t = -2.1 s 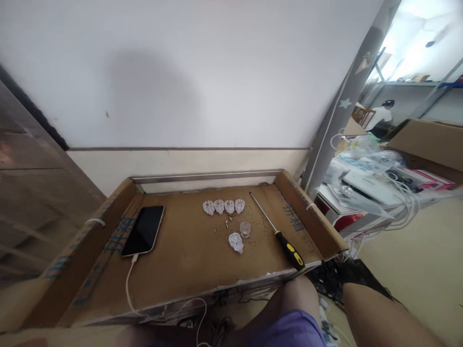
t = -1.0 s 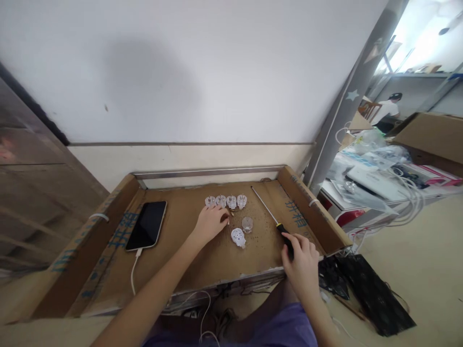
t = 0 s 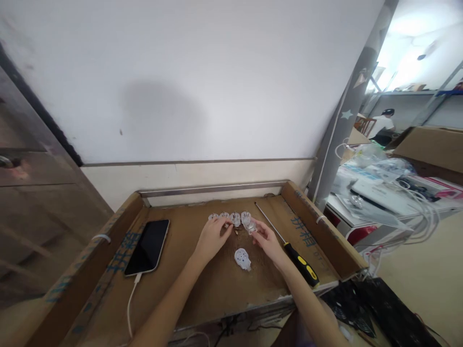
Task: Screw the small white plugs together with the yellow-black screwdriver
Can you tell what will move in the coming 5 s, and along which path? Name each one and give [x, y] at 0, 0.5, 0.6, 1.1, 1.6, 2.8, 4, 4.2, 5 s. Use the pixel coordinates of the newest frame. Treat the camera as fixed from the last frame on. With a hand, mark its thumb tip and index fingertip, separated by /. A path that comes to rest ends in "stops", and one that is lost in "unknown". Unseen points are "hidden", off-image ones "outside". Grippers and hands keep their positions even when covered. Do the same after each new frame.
clear plastic plug cover: [250, 226] [237, 221] [238, 223] [239, 224] [245, 221] [242, 228] [244, 220] [239, 221] [243, 223]
small metal plug pin: [236, 232] [236, 232] [236, 232] hidden hidden hidden [236, 226] [231, 218] hidden
left hand: [231, 226]/[233, 226] [229, 219]/[232, 217] [230, 220]/[234, 218] [232, 221]/[236, 219] [235, 226]/[239, 223] [235, 225]/[240, 220] [234, 226]/[237, 223] [229, 221]/[235, 215] [233, 224]/[237, 221]
right hand: [248, 228]/[248, 223] [237, 222]/[236, 218] [237, 223]/[236, 218] [240, 222]/[237, 216] [242, 220]/[241, 218] [243, 220]/[241, 217] [249, 216]/[247, 213] [245, 219]/[243, 214] [244, 220]/[240, 216]

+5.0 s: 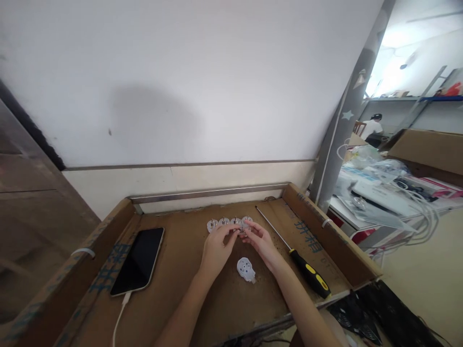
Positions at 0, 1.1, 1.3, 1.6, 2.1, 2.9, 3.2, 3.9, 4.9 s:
right hand: [246, 226]/[242, 222] [256, 221]/[254, 217] [256, 220]/[254, 218] [256, 221]/[254, 218] [251, 222]/[249, 218] [246, 227]/[244, 222] [245, 228]/[242, 224] stops

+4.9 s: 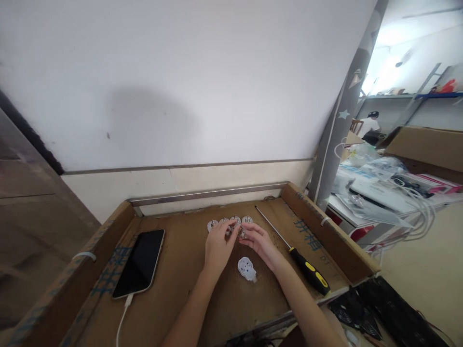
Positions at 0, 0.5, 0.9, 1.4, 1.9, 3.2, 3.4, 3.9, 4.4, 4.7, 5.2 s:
white plug body: [247, 269] [247, 269] [245, 264] [239, 252] [232, 241] [230, 235] [230, 235] [232, 236] [229, 234] stops
clear plastic plug cover: [243, 232] [247, 238] [251, 225] [247, 227] [239, 240] [236, 236] [236, 236] [236, 237] [236, 235] [235, 237] [232, 239]
left hand: [237, 227]/[238, 223] [239, 230]/[241, 223] [251, 268]/[246, 258] [245, 262]/[237, 245] [233, 244]/[234, 233] [232, 241]/[230, 226] [232, 242]/[230, 227] [233, 243]/[232, 228] [228, 239]/[228, 228] stops
right hand: [247, 227]/[241, 226] [247, 228]/[240, 228] [256, 219]/[250, 216] [249, 224]/[245, 220] [242, 232]/[238, 229] [239, 237]/[236, 231] [240, 235]/[237, 229] [238, 237]/[236, 231] [239, 235]/[237, 229] [237, 238]/[235, 232] [235, 242]/[232, 231]

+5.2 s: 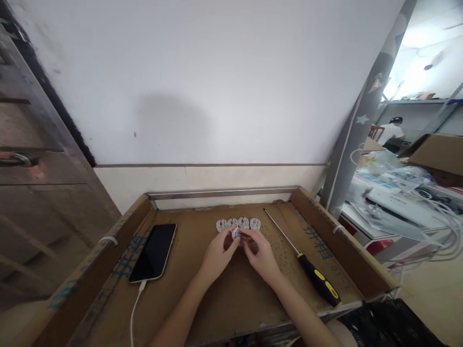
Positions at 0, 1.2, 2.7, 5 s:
yellow-black screwdriver: [303, 260] [303, 260] [323, 307] hidden
white plug body: [236, 233] [241, 231] [218, 217] [245, 256]
clear plastic plug cover: [239, 238] [241, 237] [219, 224] hidden
left hand: [237, 239]/[237, 228] [235, 236]/[238, 230] [214, 224]/[213, 214] [251, 247]/[255, 246]
right hand: [242, 241]/[240, 231] [243, 237]/[242, 231] outside unknown

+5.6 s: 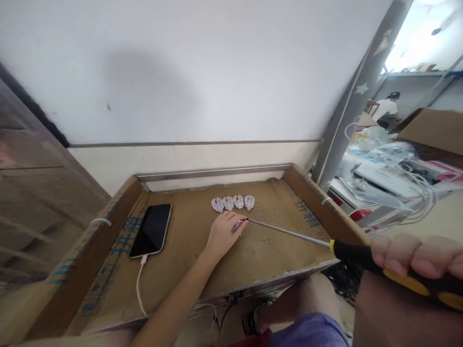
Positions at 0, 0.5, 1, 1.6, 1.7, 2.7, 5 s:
yellow-black screwdriver: hidden [335, 247] [301, 211] [285, 215] [284, 215] [252, 187] [260, 180]
left hand: [245, 221]/[246, 220] [247, 224]/[248, 223] [243, 228]/[238, 216] [247, 234]/[245, 224] stops

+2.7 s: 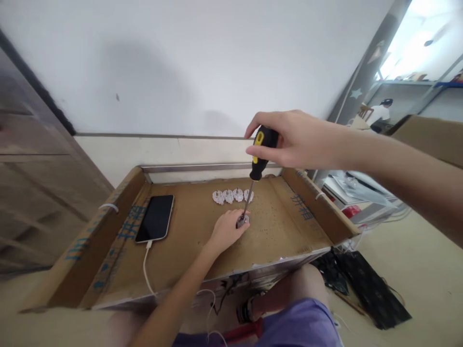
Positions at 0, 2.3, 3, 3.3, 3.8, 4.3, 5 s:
yellow-black screwdriver: [256, 173] [264, 168] [269, 170] [272, 168] stops
right hand: [250, 149]/[250, 142] [269, 162]/[253, 149] [273, 162]/[245, 154] [277, 163]/[260, 153] [273, 163]/[255, 147] unknown

